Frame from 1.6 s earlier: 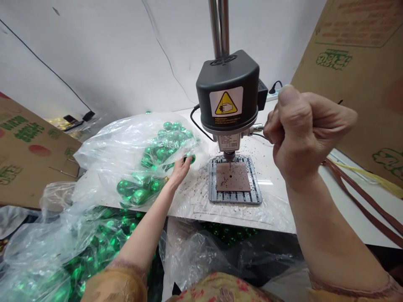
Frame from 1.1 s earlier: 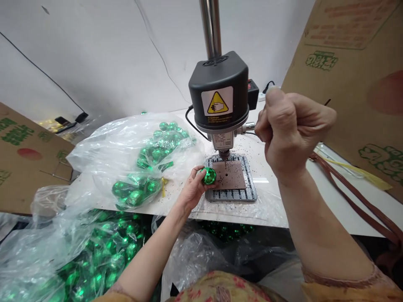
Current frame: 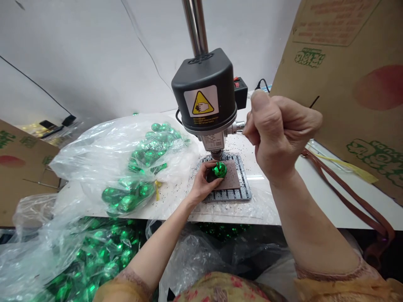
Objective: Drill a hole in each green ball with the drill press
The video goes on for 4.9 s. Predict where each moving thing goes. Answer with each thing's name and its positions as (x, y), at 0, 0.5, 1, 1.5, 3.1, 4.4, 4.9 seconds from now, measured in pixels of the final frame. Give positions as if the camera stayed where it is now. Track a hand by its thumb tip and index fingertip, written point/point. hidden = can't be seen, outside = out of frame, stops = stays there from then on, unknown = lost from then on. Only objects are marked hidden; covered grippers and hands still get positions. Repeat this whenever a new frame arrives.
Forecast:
left hand: (224, 178)/(216, 166) (226, 175)/(217, 165) (226, 176)/(217, 165) (226, 176)/(217, 166) (168, 163)/(169, 156) (226, 175)/(218, 164) (226, 177)/(218, 164)
right hand: (252, 93)/(250, 138) (249, 97)/(251, 141) (254, 124)/(254, 159) (248, 142)/(256, 167) (252, 87)/(241, 124) (251, 87)/(250, 133) (253, 111)/(246, 147)

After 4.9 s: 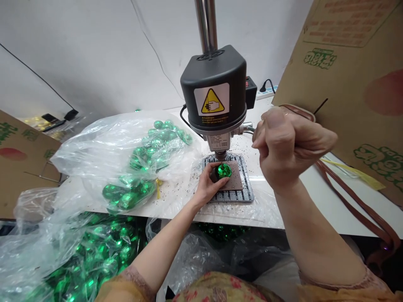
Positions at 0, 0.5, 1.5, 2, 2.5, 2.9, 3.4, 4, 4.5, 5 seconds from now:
shiny green ball: (224, 172) (224, 172) (220, 180) hidden hidden hidden hidden hidden hidden hidden
shiny green ball: hidden hidden hidden hidden (169, 162) (201, 174) (208, 170) (215, 169) (221, 172) (223, 173)
left hand: (229, 178)/(221, 165) (229, 177)/(221, 165) (228, 186)/(217, 175) (197, 195)/(199, 188) (173, 160)/(172, 156) (194, 167)/(196, 167) (214, 173)/(207, 160) (220, 170)/(216, 160) (227, 178)/(221, 163) (228, 178)/(223, 162)
right hand: (268, 113)/(256, 149) (262, 134)/(261, 164) (266, 83)/(256, 131) (269, 86)/(257, 130) (269, 87)/(256, 133) (268, 88)/(257, 134) (271, 91)/(260, 139) (270, 96)/(261, 142) (269, 97)/(259, 140) (268, 99)/(259, 142)

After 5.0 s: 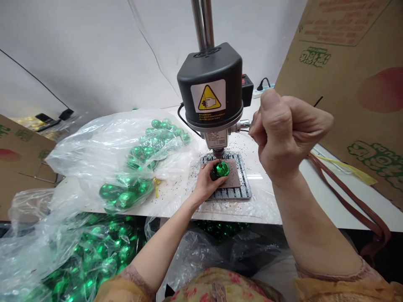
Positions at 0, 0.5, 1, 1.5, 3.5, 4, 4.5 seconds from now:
shiny green ball: hidden hidden hidden hidden hidden (203, 173) (214, 167)
right hand: (263, 94)/(255, 138) (264, 114)/(256, 153) (262, 130)/(258, 163) (252, 143)/(261, 165) (263, 98)/(254, 135) (267, 93)/(253, 134) (267, 94)/(257, 141)

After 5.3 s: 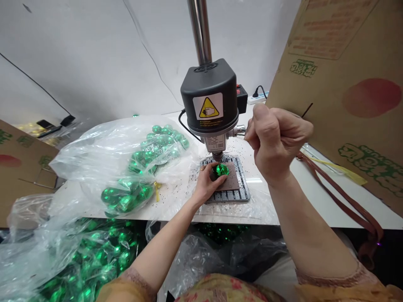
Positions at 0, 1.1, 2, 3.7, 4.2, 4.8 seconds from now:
shiny green ball: hidden hidden hidden hidden (181, 162) (187, 182)
metal drill press lever: (244, 131) (243, 133) (244, 138) (231, 135) (230, 137) (234, 138)
left hand: (224, 175)/(218, 163) (226, 177)/(219, 165) (226, 177)/(219, 166) (177, 153)/(175, 147) (185, 164)/(183, 158) (191, 185)/(184, 176)
right hand: (256, 107)/(250, 143) (256, 131)/(253, 161) (247, 147)/(252, 171) (254, 103)/(257, 138) (250, 106)/(256, 143) (253, 114)/(251, 144)

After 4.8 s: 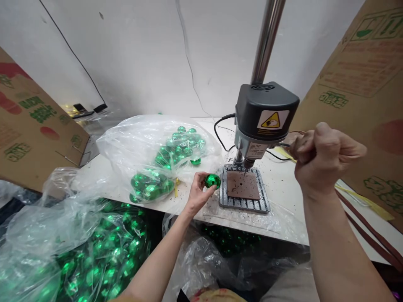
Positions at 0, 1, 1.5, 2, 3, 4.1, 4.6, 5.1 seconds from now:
shiny green ball: (212, 181) (238, 173) (242, 176) (242, 176) (243, 178) (244, 179) hidden hidden
metal drill press lever: (286, 146) (292, 141) (293, 141) (293, 141) (293, 138) (288, 143) stops
left hand: (216, 184)/(209, 175) (241, 175)/(234, 165) (244, 181)/(240, 168) (244, 183)/(239, 171) (249, 184)/(240, 173) (249, 184)/(241, 173) unknown
right hand: (314, 128)/(303, 153) (320, 128)/(301, 155) (319, 130)/(298, 156) (316, 128)/(297, 156) (317, 105)/(303, 136) (309, 141)/(295, 163) (304, 149)/(292, 169) (305, 143)/(295, 167)

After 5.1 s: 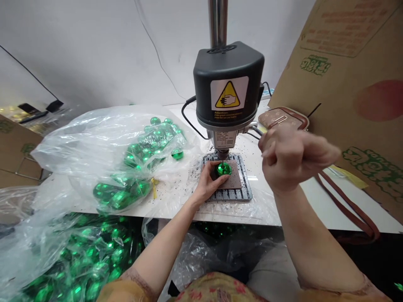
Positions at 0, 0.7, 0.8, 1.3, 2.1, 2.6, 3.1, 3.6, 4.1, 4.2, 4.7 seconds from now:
shiny green ball: (177, 154) (177, 154) (177, 154) (179, 156) (220, 167) (226, 169) stops
metal drill press lever: (258, 131) (257, 129) (256, 128) (259, 128) (266, 128) (265, 126) (265, 124) (262, 127) (260, 129) (260, 131) (260, 134)
right hand: (275, 127)/(267, 159) (289, 84)/(273, 129) (288, 86)/(273, 130) (288, 90)/(272, 132) (290, 92)/(272, 137) (292, 92)/(268, 138) (288, 62)/(270, 119) (283, 102)/(270, 144) (284, 119)/(267, 152) (283, 125)/(266, 157) (275, 141)/(269, 167)

